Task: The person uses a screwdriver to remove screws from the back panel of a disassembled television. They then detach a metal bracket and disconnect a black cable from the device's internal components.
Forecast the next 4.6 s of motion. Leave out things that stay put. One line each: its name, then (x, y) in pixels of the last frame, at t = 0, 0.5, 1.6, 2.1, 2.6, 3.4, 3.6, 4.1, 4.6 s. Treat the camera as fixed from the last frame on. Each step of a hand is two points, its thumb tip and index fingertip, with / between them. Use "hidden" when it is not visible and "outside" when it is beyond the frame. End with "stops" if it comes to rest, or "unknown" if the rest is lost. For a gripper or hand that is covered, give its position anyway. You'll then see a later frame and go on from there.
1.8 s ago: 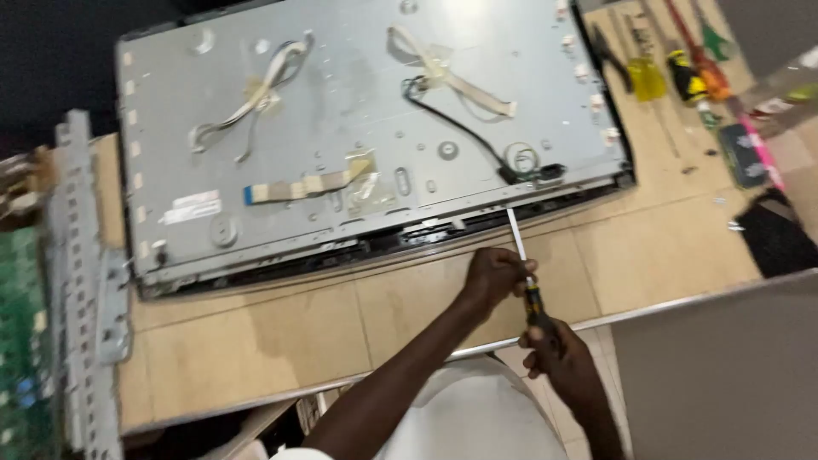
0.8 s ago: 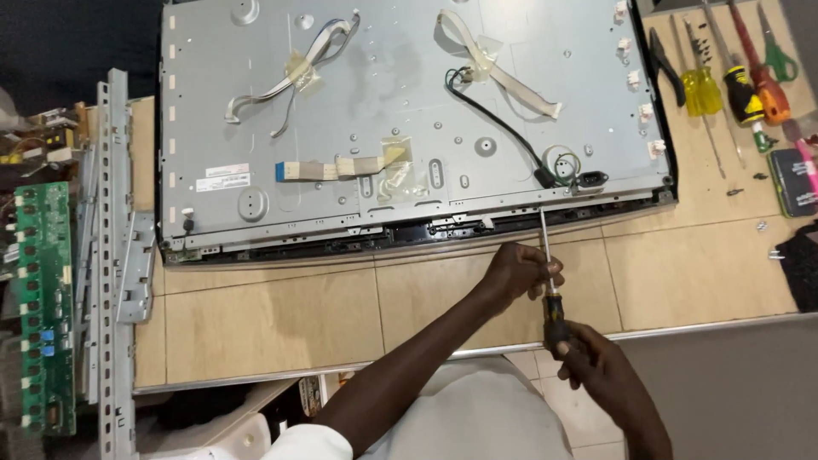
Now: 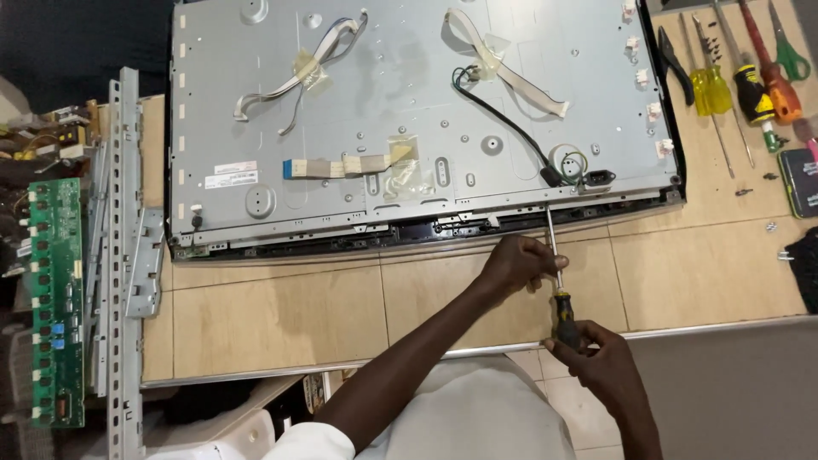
right hand: (548, 342)/(556, 341) (552, 339)/(551, 339) (543, 341)/(566, 344) (542, 342)/(562, 337) (544, 344)/(578, 333) (547, 338)/(547, 327) (552, 345)/(552, 334) (550, 339)/(552, 325) (549, 342)/(559, 318)

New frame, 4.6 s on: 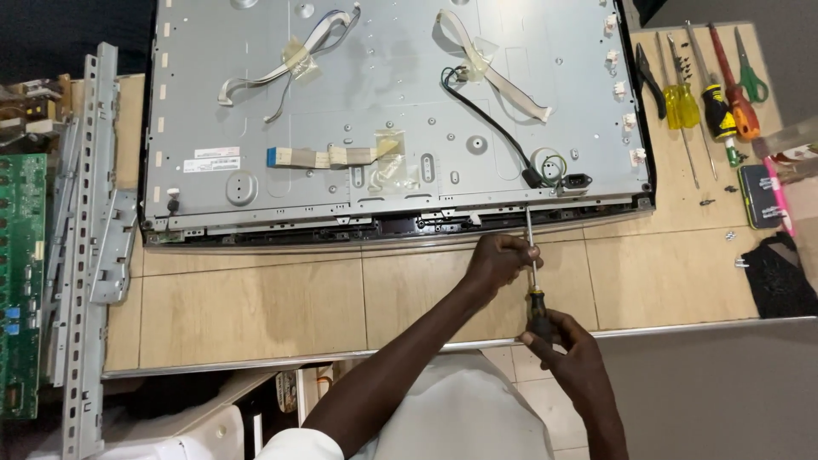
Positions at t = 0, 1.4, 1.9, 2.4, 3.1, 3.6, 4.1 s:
black and yellow handled screwdriver: (534, 282) (533, 282) (532, 284) (530, 285) (528, 285) (529, 288) (542, 310)
left hand: (540, 250)/(534, 256) (529, 229)/(526, 213) (528, 229)/(524, 209) (528, 230)/(525, 209) (530, 231)/(525, 210) (528, 235)/(524, 208) (535, 216)/(525, 211)
right hand: (524, 337)/(534, 315) (523, 321)/(529, 323) (523, 322)/(528, 324) (517, 329)/(519, 328) (512, 331)/(519, 326) (511, 334)/(519, 331) (541, 361)/(541, 352)

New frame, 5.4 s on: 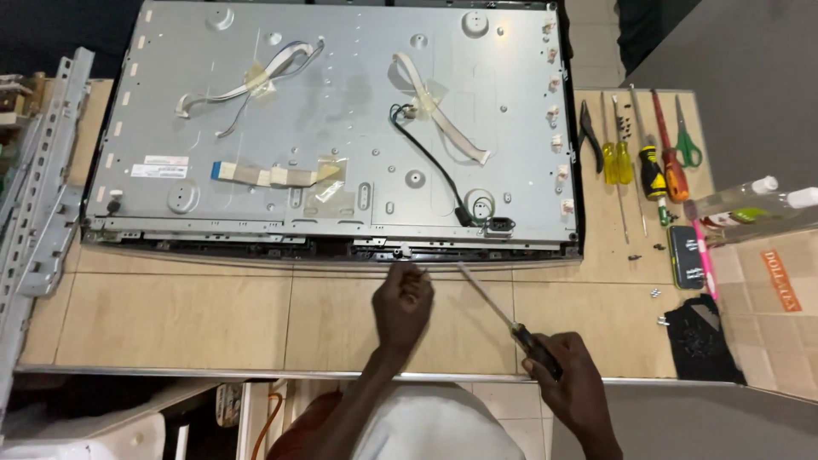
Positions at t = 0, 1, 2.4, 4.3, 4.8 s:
black and yellow handled screwdriver: (510, 322) (474, 316) stops
left hand: (427, 280)/(422, 277) (469, 332)/(470, 339) (398, 309)/(402, 304) (330, 316)/(342, 310) (338, 295)/(344, 288)
right hand: (528, 360)/(531, 336) (472, 351)/(478, 338) (708, 268)/(695, 267) outside (665, 323)/(669, 336)

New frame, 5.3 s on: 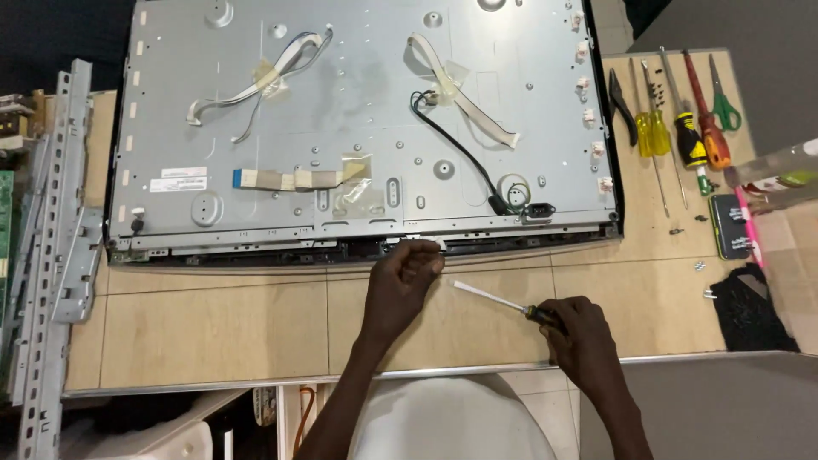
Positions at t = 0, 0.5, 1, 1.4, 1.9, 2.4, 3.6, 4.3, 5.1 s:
black and yellow handled screwdriver: (514, 305) (553, 321) (560, 310) (557, 298) stops
left hand: (441, 264)/(439, 251) (473, 242)/(476, 217) (467, 223)/(471, 210) stops
right hand: (548, 331)/(542, 308) (557, 354)/(550, 351) (559, 334)/(570, 322) (555, 322)/(564, 310) (560, 322)/(568, 313) (560, 321)/(569, 312) (559, 320)/(565, 309) (547, 317)/(566, 309) (557, 323)/(572, 312)

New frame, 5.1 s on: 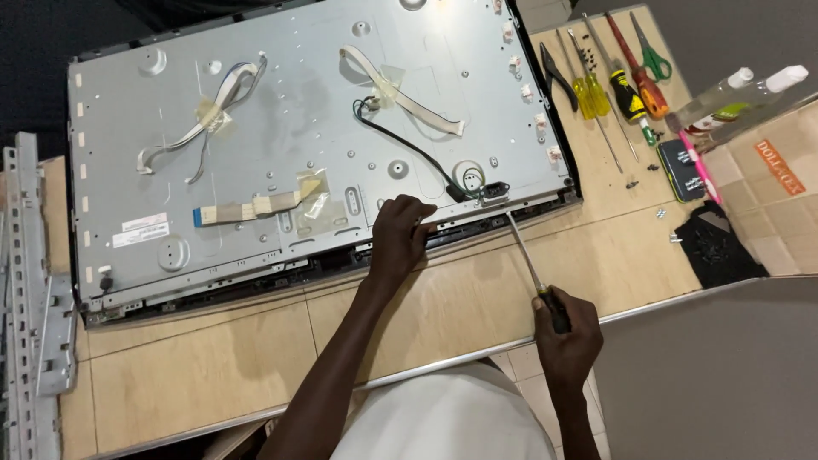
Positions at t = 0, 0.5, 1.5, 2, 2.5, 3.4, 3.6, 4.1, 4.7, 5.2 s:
black and yellow handled screwdriver: (537, 279) (536, 276) (535, 278) (528, 279) (526, 286) stops
right hand: (539, 301)/(551, 288) (538, 297)/(550, 284) (548, 292)/(534, 291) (530, 295)/(530, 293) (535, 289)/(523, 297) (527, 299)/(512, 295) (514, 303)/(523, 291) (530, 302)/(516, 303) (542, 303)/(514, 303) (531, 305)/(511, 310)

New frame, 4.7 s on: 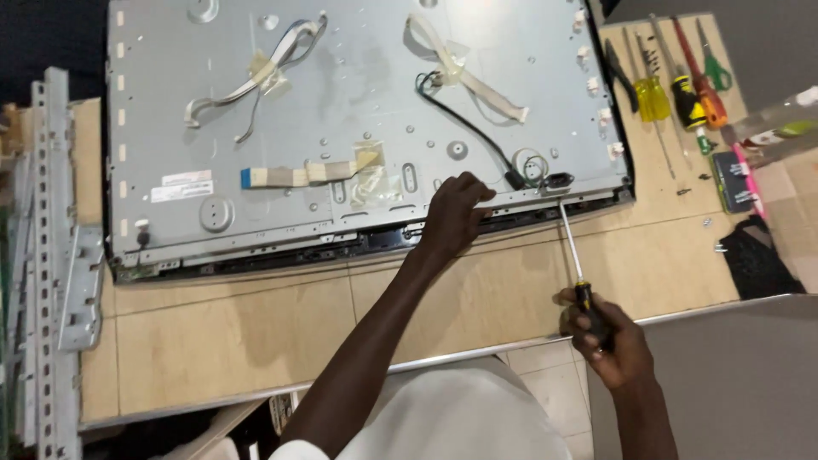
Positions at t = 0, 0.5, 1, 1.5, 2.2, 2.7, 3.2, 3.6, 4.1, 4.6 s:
black and yellow handled screwdriver: (579, 276) (577, 276) (579, 278) (577, 275) (583, 278) (584, 272) (591, 281) (598, 285) (598, 285) (589, 289)
left hand: (490, 210)/(492, 196) (488, 212)/(489, 199) (498, 210)/(494, 198) (498, 209)/(496, 198) (500, 217)/(504, 198) (601, 271)/(588, 293) (614, 287)/(588, 294) (611, 296)/(613, 283) (617, 304)/(609, 286) (598, 301)/(585, 285)
right hand: (595, 298)/(563, 297) (588, 299)/(562, 303) (589, 298)/(573, 293) (585, 305)/(581, 292) (579, 306)/(582, 303) (569, 313)/(601, 295) (581, 330)/(611, 331) (631, 329)/(586, 331) (621, 328)/(585, 329) (620, 334)/(593, 321)

